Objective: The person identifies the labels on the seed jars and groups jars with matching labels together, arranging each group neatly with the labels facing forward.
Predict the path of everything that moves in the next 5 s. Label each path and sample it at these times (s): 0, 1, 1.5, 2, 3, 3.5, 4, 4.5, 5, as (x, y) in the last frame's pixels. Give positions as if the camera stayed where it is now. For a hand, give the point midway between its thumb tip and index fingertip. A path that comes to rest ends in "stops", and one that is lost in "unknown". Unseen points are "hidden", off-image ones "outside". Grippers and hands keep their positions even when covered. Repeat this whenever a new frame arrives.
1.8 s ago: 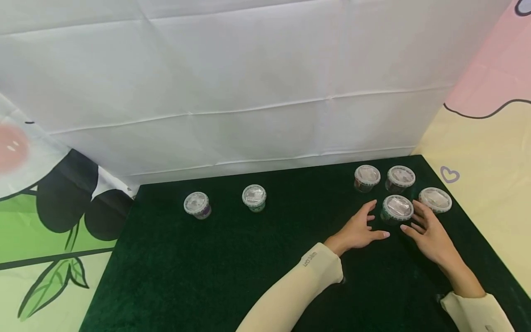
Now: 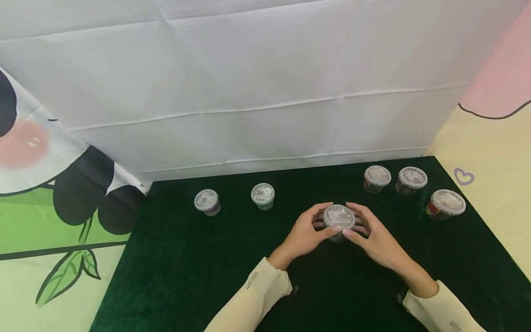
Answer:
seed jar with green label: (339, 221) (313, 218) (308, 218) (307, 220) (306, 219) (306, 220) (306, 221) (305, 221) (303, 217)
left hand: (327, 214) (300, 210) (296, 209) (295, 209) (293, 209) stops
right hand: (338, 216) (311, 207) (306, 207) (304, 207) stops

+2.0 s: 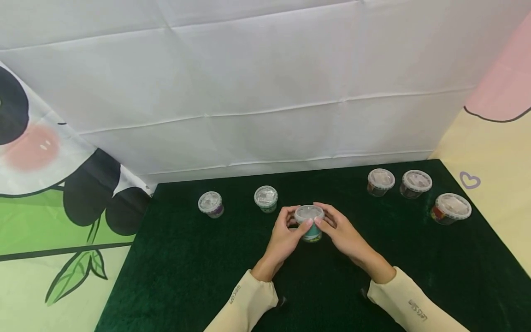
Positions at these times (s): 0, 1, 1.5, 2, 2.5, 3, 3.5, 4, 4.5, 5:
seed jar with green label: (309, 222) (308, 222) (308, 223) (308, 223) (307, 224) (306, 220) (303, 209) (300, 202) (295, 197) (292, 195)
left hand: (297, 211) (296, 212) (295, 213) (293, 213) (293, 213) (293, 211) (292, 203) (289, 198) (285, 194) (283, 192)
right hand: (307, 210) (305, 210) (306, 210) (306, 210) (306, 211) (304, 209) (303, 201) (299, 197) (293, 192) (290, 190)

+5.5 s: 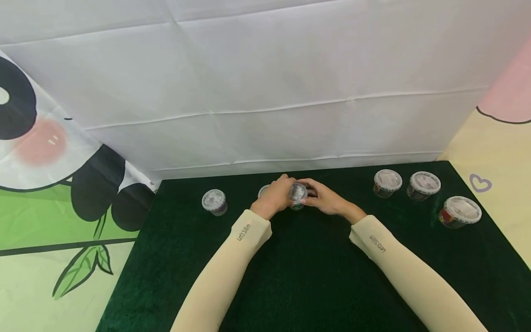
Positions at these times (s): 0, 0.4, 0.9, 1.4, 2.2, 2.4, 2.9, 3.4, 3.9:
left hand: (289, 194) (291, 189) (307, 192) (328, 199) (348, 200) (352, 200) (358, 195) (365, 191) (372, 189)
right hand: (292, 190) (298, 187) (327, 186) (357, 192) (386, 196) (391, 196) (393, 191) (390, 187) (386, 186)

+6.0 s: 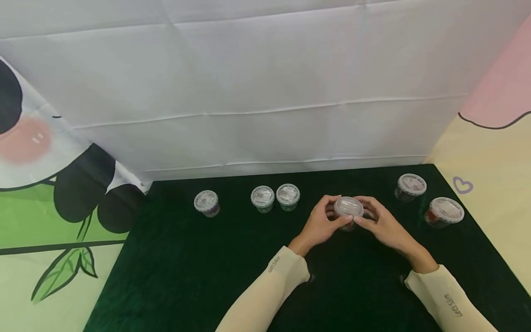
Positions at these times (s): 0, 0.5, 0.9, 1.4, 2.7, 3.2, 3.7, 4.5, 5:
seed jar with red label: (348, 211) (338, 215) (331, 218) (325, 218) (315, 221) (311, 225) (295, 231) (323, 206) (333, 195)
left hand: (338, 206) (327, 208) (319, 210) (311, 208) (303, 210) (298, 215) (283, 223) (311, 203) (320, 192)
right hand: (346, 207) (339, 208) (330, 210) (323, 208) (313, 209) (308, 213) (294, 221) (321, 201) (330, 190)

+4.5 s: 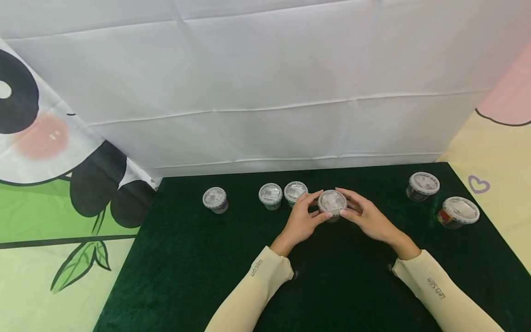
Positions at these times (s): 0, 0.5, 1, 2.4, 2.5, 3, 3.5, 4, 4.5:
seed jar with red label: (332, 205) (341, 194) (344, 189) stops
left hand: (319, 202) (328, 190) (332, 185) (345, 192) (351, 194) (385, 210) (403, 213) (421, 214) (425, 215)
right hand: (330, 199) (339, 188) (343, 184) (389, 181) (396, 182) (434, 184) (459, 194) (463, 203) (454, 206)

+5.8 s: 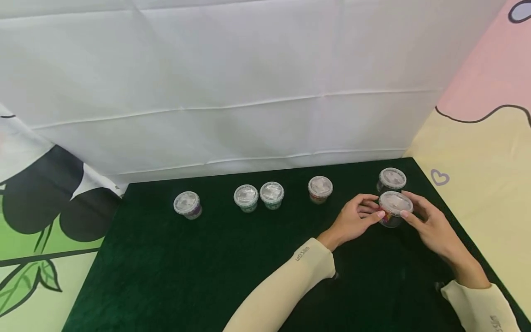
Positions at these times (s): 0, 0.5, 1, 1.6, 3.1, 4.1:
seed jar with red label: (394, 207) (349, 222) (323, 222) (315, 225) (302, 225) (299, 225)
left hand: (372, 206) (336, 209) (311, 210) (301, 209) (286, 210) (284, 210)
right hand: (393, 202) (349, 209) (322, 210) (312, 209) (299, 206) (299, 206)

